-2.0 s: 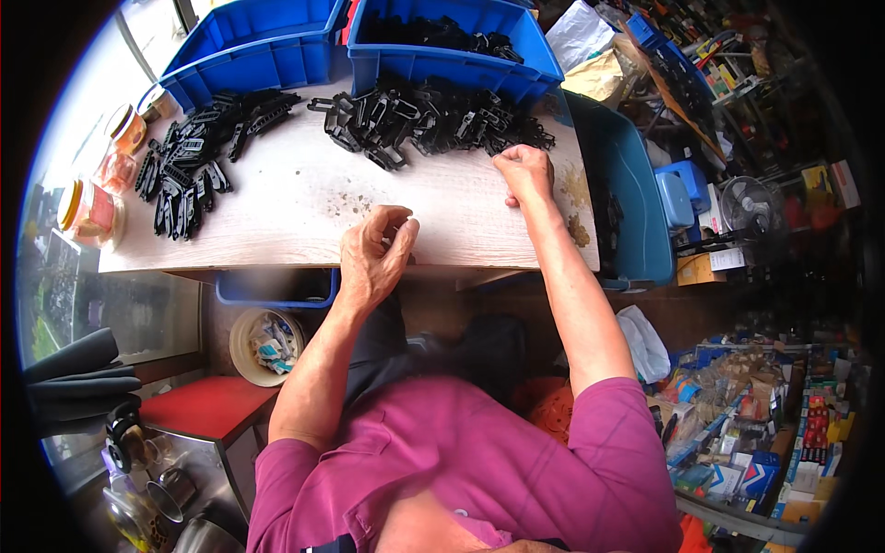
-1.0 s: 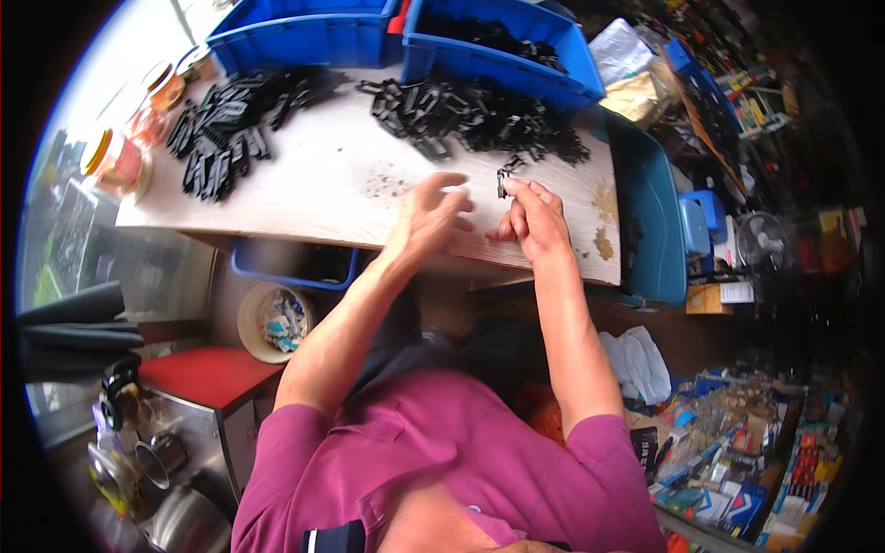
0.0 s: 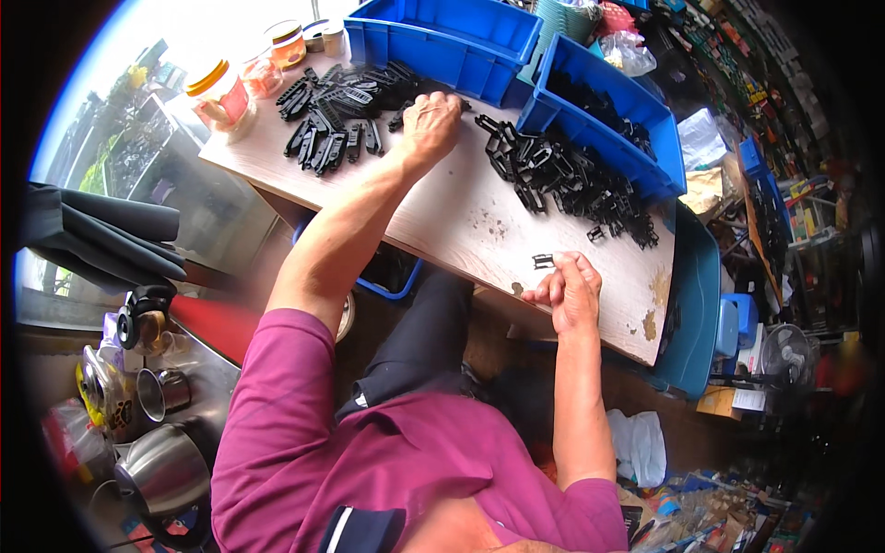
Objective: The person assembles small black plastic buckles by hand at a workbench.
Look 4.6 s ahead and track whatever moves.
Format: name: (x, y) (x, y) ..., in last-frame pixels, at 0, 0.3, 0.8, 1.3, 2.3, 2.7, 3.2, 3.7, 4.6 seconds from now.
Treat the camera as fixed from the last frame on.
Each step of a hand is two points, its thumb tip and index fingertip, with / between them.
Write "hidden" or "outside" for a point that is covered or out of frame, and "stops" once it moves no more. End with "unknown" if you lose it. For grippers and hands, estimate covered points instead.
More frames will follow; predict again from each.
small black plastic clip: (543, 260) (546, 260) (548, 256) (553, 245) (529, 240) hidden hidden hidden hidden
black oblong buckle body: hidden (459, 121) (443, 185) (516, 242) (515, 240) (500, 223) (494, 211) (515, 210) (525, 244)
black open buckle frame: hidden hidden hidden hidden hidden hidden (535, 206) (526, 245) (542, 246)
left hand: (448, 117)/(451, 107) (459, 130)/(461, 103) (438, 187)/(438, 171) (513, 254)/(519, 240) (513, 236)/(513, 234) (507, 236)/(503, 218) (500, 219)/(495, 204) (524, 224)/(520, 205) (522, 254)/(530, 235)
right hand: (558, 253)/(559, 263) (561, 254)/(562, 264) (564, 252)/(562, 259) (572, 242)/(569, 253) (544, 230)/(550, 238) (523, 205)/(535, 207) (542, 210)/(541, 218) (540, 241)/(531, 248) (568, 232)/(555, 251)

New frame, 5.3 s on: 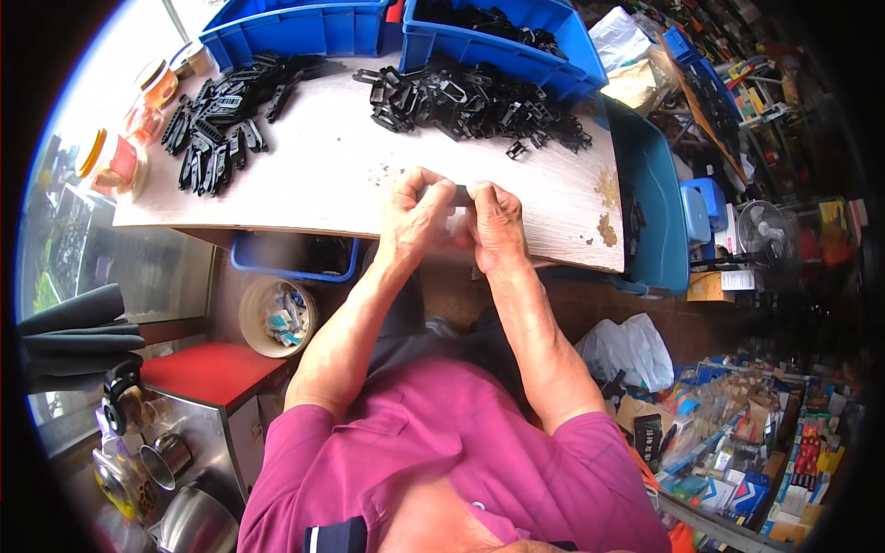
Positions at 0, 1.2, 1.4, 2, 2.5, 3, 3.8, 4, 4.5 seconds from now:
small black plastic clip: (516, 151) (529, 189) (525, 190) (515, 193) (513, 194) (515, 197) (476, 195) (469, 200) (469, 203)
black oblong buckle body: hidden hidden hidden hidden hidden (336, 143) (456, 199) (450, 203) (451, 204)
left hand: (446, 184)/(447, 192) (528, 169)/(524, 187) (519, 175)/(519, 191) (291, 98)/(284, 93) (351, 139)/(343, 136) (328, 148)/(316, 145) (457, 212)/(460, 192) stops
right hand: (477, 176)/(459, 196) (537, 180)/(524, 193) (538, 181)/(530, 188) (530, 187)/(529, 198) (530, 188)/(529, 198) (531, 190)/(529, 198) (491, 186)/(492, 198) (485, 191)/(484, 201) (482, 195)/(484, 204)

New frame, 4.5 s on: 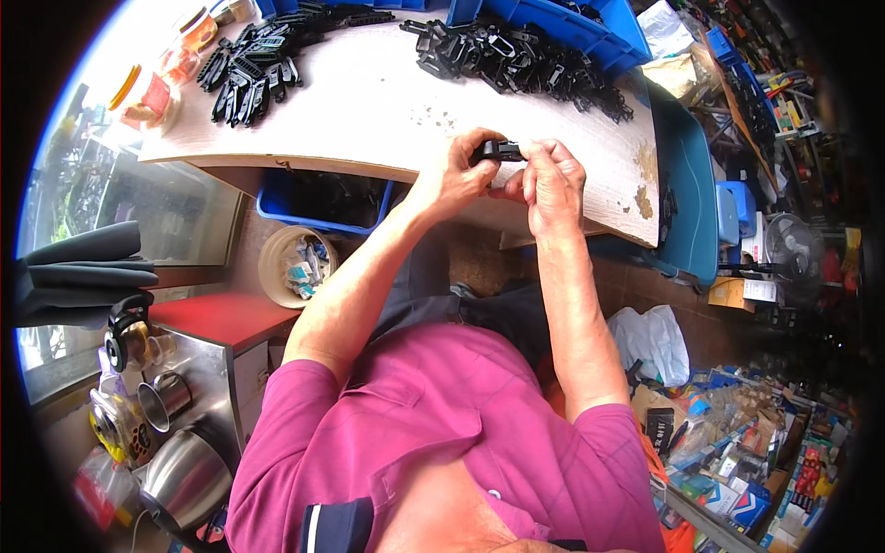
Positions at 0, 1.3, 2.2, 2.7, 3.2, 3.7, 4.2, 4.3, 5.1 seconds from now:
black oblong buckle body: (494, 151) (443, 111) (415, 99) (462, 112) (453, 116) (478, 142) (486, 149) (486, 149) (480, 154)
black open buckle frame: hidden hidden (513, 94) (475, 138) (505, 125) (497, 132) (502, 132) (498, 131) (491, 140)
left hand: (498, 164)/(506, 146) (450, 121)/(443, 108) (418, 101)/(418, 92) (470, 121)/(464, 108) (454, 120)/(451, 110) (482, 156)/(481, 150) (487, 137)/(482, 146) (484, 132)/(477, 143) (473, 136)/(472, 146)
right hand: (526, 143)/(527, 154) (497, 102)/(505, 103) (502, 104)/(516, 110) (472, 147)/(483, 146) (513, 125)/(506, 127) (502, 138)/(503, 130) (499, 142)/(498, 131) (496, 135)/(493, 132) (500, 133)/(479, 146)

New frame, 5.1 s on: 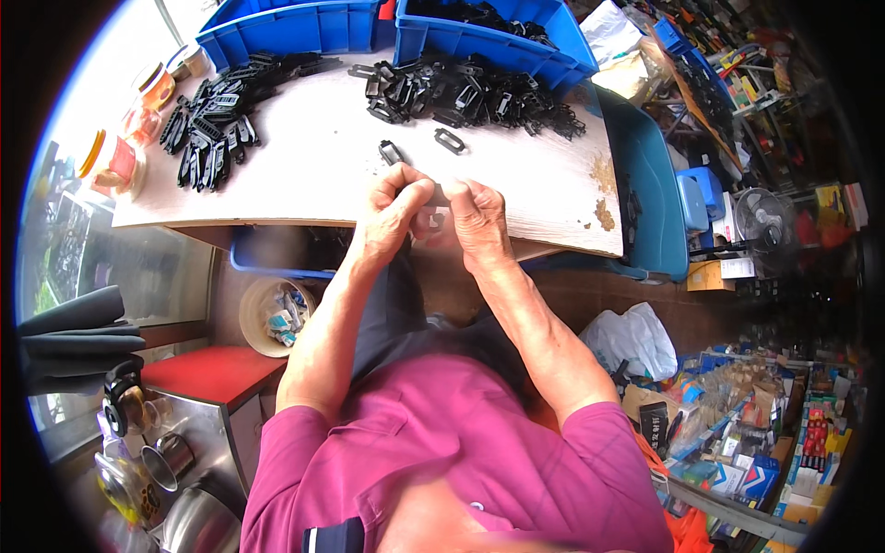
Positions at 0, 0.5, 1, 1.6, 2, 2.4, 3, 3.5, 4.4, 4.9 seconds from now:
black oblong buckle body: (436, 198) (431, 190) (427, 190) (494, 170) hidden hidden hidden hidden hidden hidden
black open buckle frame: (445, 182) (441, 189) (439, 191) (504, 172) hidden hidden hidden hidden hidden hidden
small black plastic clip: hidden hidden hidden hidden hidden hidden (496, 158) (482, 170) (464, 190) (466, 192)
black oblong buckle body: hidden hidden hidden hidden hidden hidden hidden hidden (301, 126) (320, 119)
left hand: (426, 181)/(427, 191) (412, 168)/(422, 184) (403, 167)/(421, 183) (417, 172)/(426, 179) (428, 176)/(431, 180) (433, 180)/(435, 184) (469, 158)/(473, 155) (468, 163)/(469, 160) (312, 146)/(309, 132) (331, 118)/(316, 120)
right hand: (452, 175)/(435, 189) (455, 171)/(437, 199) (455, 171)/(438, 194) (529, 159)/(501, 174) (581, 136)/(576, 145) (529, 134)/(534, 138) (507, 165)/(502, 175) (484, 171)/(485, 180) (479, 179)/(484, 188) (481, 181)/(486, 192)

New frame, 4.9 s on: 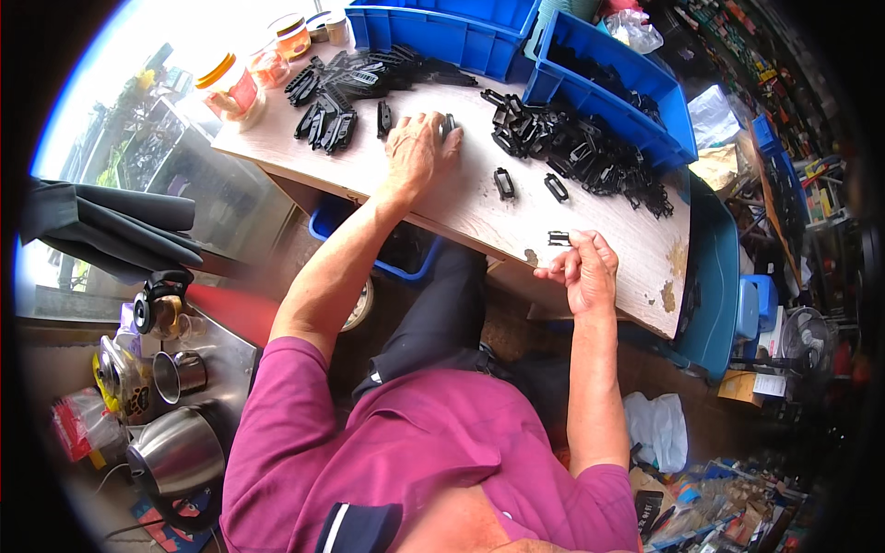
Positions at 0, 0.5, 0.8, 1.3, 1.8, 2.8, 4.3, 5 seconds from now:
black open buckle frame: (556, 187) (556, 187) (556, 187) (556, 187) (556, 187) (556, 187) (557, 186) (523, 223)
black oblong buckle body: (447, 127) (458, 133) (468, 147) (468, 159) (533, 219) (529, 224) (513, 191) (514, 195)
left hand: (457, 131)/(442, 127) (460, 140)/(442, 139) (467, 157)/(451, 152) (467, 172)/(463, 153) (532, 232)/(541, 216) (539, 223)/(539, 220) (519, 203)/(513, 185) (518, 208)/(513, 188)
right hand: (575, 232)/(576, 243) (573, 231)/(572, 240) (574, 231)/(573, 241) (578, 229)/(575, 240) (567, 215)/(566, 227) (552, 220)/(553, 226) (556, 195)/(564, 200) (533, 219)/(527, 236)

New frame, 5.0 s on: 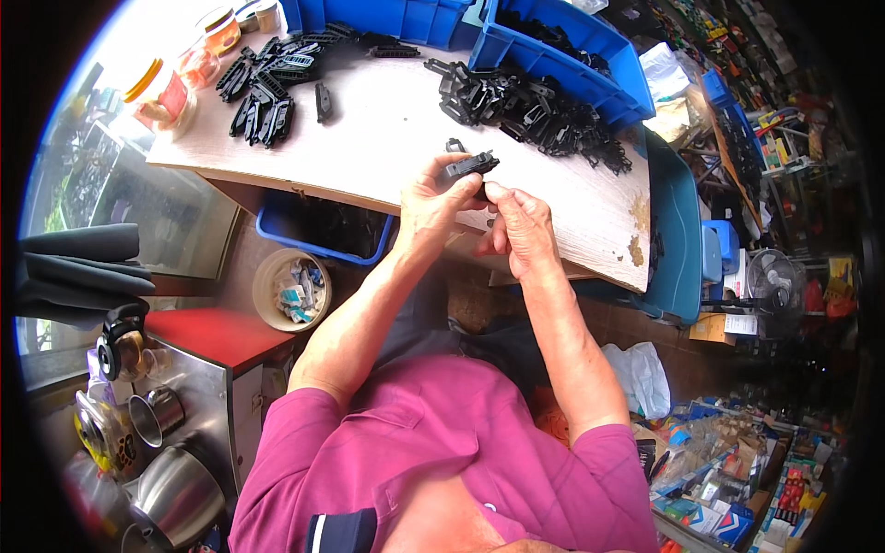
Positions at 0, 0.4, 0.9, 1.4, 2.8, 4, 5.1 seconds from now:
black open buckle frame: (484, 194) (512, 182) (502, 195) (504, 200) (500, 199) hidden hidden
black oblong buckle body: (472, 166) (479, 178) (482, 195) (486, 200) (488, 196) hidden hidden
left hand: (477, 179)/(469, 158) (483, 190)/(481, 173) (488, 209)/(490, 194) (491, 212)/(493, 199) (463, 165)/(477, 181) (492, 198)/(492, 198) (428, 132)/(411, 117)
right hand: (493, 188)/(489, 207) (529, 173)/(527, 194) (515, 185)/(519, 202) (519, 186)/(516, 202) (517, 187)/(502, 207) (589, 167)/(592, 167) (531, 192)/(532, 201)

